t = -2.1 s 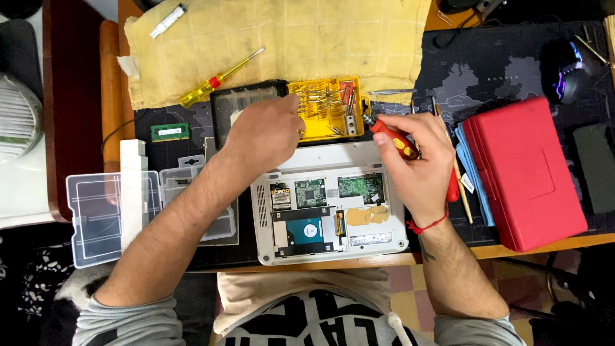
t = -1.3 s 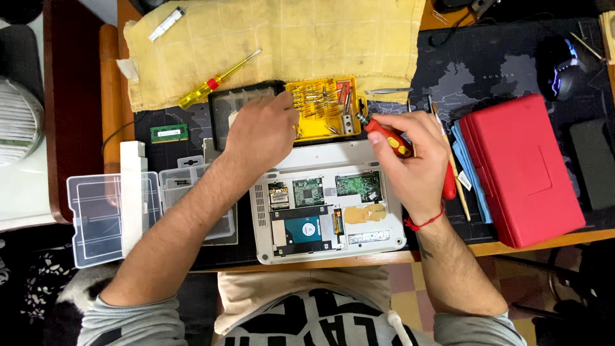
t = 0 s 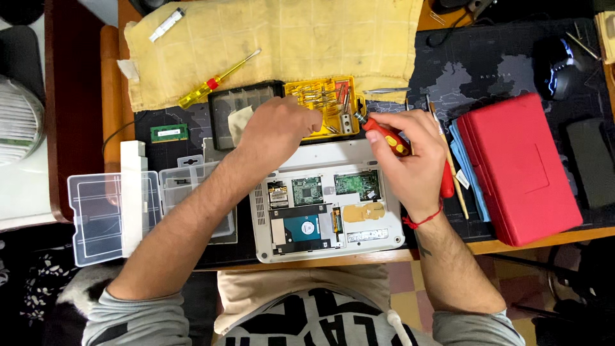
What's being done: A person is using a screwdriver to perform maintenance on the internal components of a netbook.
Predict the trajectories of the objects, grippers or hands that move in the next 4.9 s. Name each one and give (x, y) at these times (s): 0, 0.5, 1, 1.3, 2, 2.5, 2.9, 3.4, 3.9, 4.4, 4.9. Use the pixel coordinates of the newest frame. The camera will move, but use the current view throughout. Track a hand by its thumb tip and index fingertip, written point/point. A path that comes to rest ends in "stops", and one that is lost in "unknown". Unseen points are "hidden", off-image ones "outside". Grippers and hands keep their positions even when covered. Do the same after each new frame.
red and yellow screwdriver: (383, 136) (383, 136) (381, 136) (375, 136) (341, 164) (337, 167) (343, 168) (345, 154) (367, 139) (367, 144) (362, 163)
small metal screwdriver bit: hidden hidden hidden (294, 131) (318, 160) (324, 164) (321, 161) (324, 151) (333, 135) (328, 141) (323, 149)
left hand: (310, 129)/(309, 134) (304, 108)/(305, 103) (276, 101)/(279, 102) (282, 132)/(288, 122) (308, 160)/(315, 150) (320, 163)/(320, 156) (316, 163)/(319, 154) (319, 158)/(323, 140) (311, 154)/(312, 157) (313, 144)/(317, 147) (311, 150)/(314, 143)
right hand: (369, 130)/(371, 117) (368, 129)/(372, 117) (366, 129)/(368, 116) (361, 132)/(362, 117) (334, 168)/(329, 154) (330, 171)/(330, 157) (330, 171)/(331, 158) (349, 153)/(334, 143) (361, 141)/(351, 130) (357, 143)/(350, 132) (350, 160)/(350, 150)

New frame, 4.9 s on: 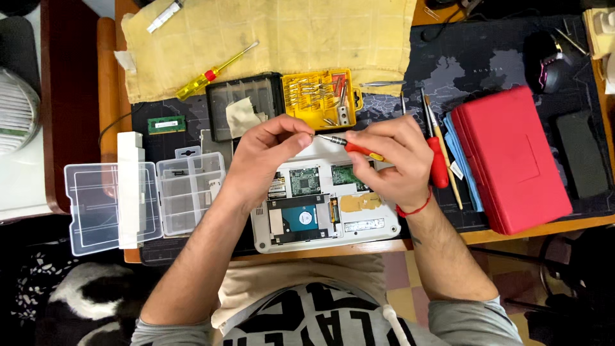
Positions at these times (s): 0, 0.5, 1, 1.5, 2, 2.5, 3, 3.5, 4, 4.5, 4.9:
red and yellow screwdriver: (359, 150) (355, 150) (354, 148) (351, 146) (358, 142) (352, 141) (339, 146) (339, 147) (331, 167) (325, 175) (325, 174)
small metal screwdriver bit: (322, 136) (320, 139) (317, 137) (315, 138) (319, 134) (325, 125) (316, 134) (313, 136) (297, 163) (290, 172) (291, 171)
left hand: (310, 138)/(312, 132) (310, 138)/(311, 133) (307, 138)/(308, 132) (305, 135)/(307, 129) (305, 135)/(305, 128) (292, 149)/(295, 144) (268, 171)/(278, 173) (266, 176)/(274, 184) (274, 170)/(279, 171) (280, 176)/(281, 172) (283, 172)/(284, 167)
right hand: (348, 147)/(348, 137) (346, 147)/(342, 139) (347, 144)/(342, 132) (343, 145)/(340, 133) (346, 142)/(341, 129) (345, 141)/(340, 124) (332, 147)/(326, 132) (330, 147)/(324, 133) (318, 166)/(307, 154) (314, 176)/(305, 167) (314, 172)/(305, 165)

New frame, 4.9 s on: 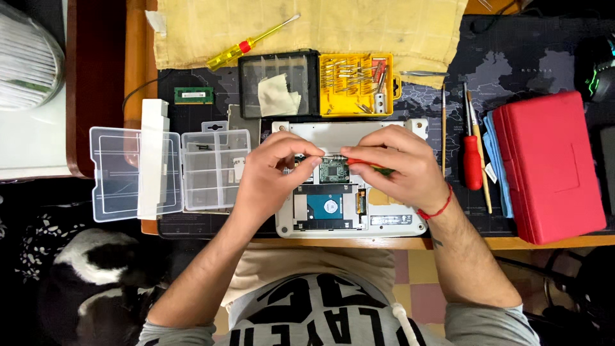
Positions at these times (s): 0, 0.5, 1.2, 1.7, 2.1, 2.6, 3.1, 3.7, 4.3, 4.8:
red and yellow screwdriver: (364, 163) (368, 157) (346, 137) stops
small metal screwdriver bit: (329, 157) (322, 151) (311, 156) (313, 157) stops
left hand: (318, 156)/(321, 152) (310, 152)/(315, 148) (305, 160)/(308, 155) (308, 163)/(312, 150) (292, 159)/(300, 145) (283, 164)/(295, 156) (285, 166)/(296, 159) (291, 167)/(299, 165) (294, 169)/(301, 168) (287, 168)/(296, 162)
right hand: (351, 160)/(345, 151) (355, 162)/(351, 151) (333, 154)/(340, 123) (338, 149)/(345, 119) (337, 150)/(344, 120) (339, 142)/(342, 116) (340, 142)/(342, 119) (340, 140)/(344, 116) (334, 149)/(335, 120) (337, 143)/(342, 118)

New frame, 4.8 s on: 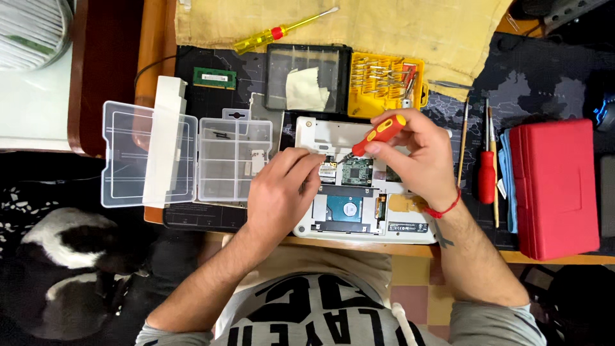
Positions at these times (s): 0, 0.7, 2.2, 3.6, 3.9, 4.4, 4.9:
red and yellow screwdriver: (378, 136) (363, 128) (362, 145) (348, 159) stops
left hand: (313, 166)/(324, 161) (304, 171)/(321, 166) (306, 171)/(323, 163) (298, 170)/(312, 164) stops
right hand: (369, 145)/(377, 120) (349, 139)/(362, 119) (350, 157)/(355, 121) (349, 163)/(345, 150) (347, 163)/(339, 156) (351, 155)/(340, 142) (345, 162)/(341, 150)

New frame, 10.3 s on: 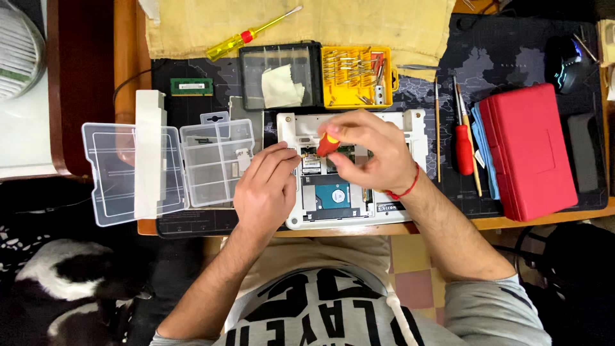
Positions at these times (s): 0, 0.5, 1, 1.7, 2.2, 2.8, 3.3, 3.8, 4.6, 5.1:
red and yellow screwdriver: (328, 144) (328, 144) (328, 148) (329, 144) (343, 135) (336, 138) (327, 150) (332, 143) (354, 131) (412, 122)
left hand: (283, 165)/(299, 160) (283, 165)/(299, 160) (283, 164)/(299, 159) (283, 164)/(299, 159) (282, 165)/(300, 160) (283, 165)/(301, 160) (284, 165)/(300, 161) (284, 165)/(301, 161) (282, 164)/(299, 160) (303, 164)/(316, 154)
right hand: (327, 153)/(324, 133) (323, 156)/(335, 139) (323, 152)/(317, 137) (323, 153)/(329, 133) (337, 139)/(344, 113) (328, 142)/(330, 120) (330, 148)/(311, 136) (322, 152)/(327, 126) (344, 133)/(363, 111) (416, 131)/(447, 119)

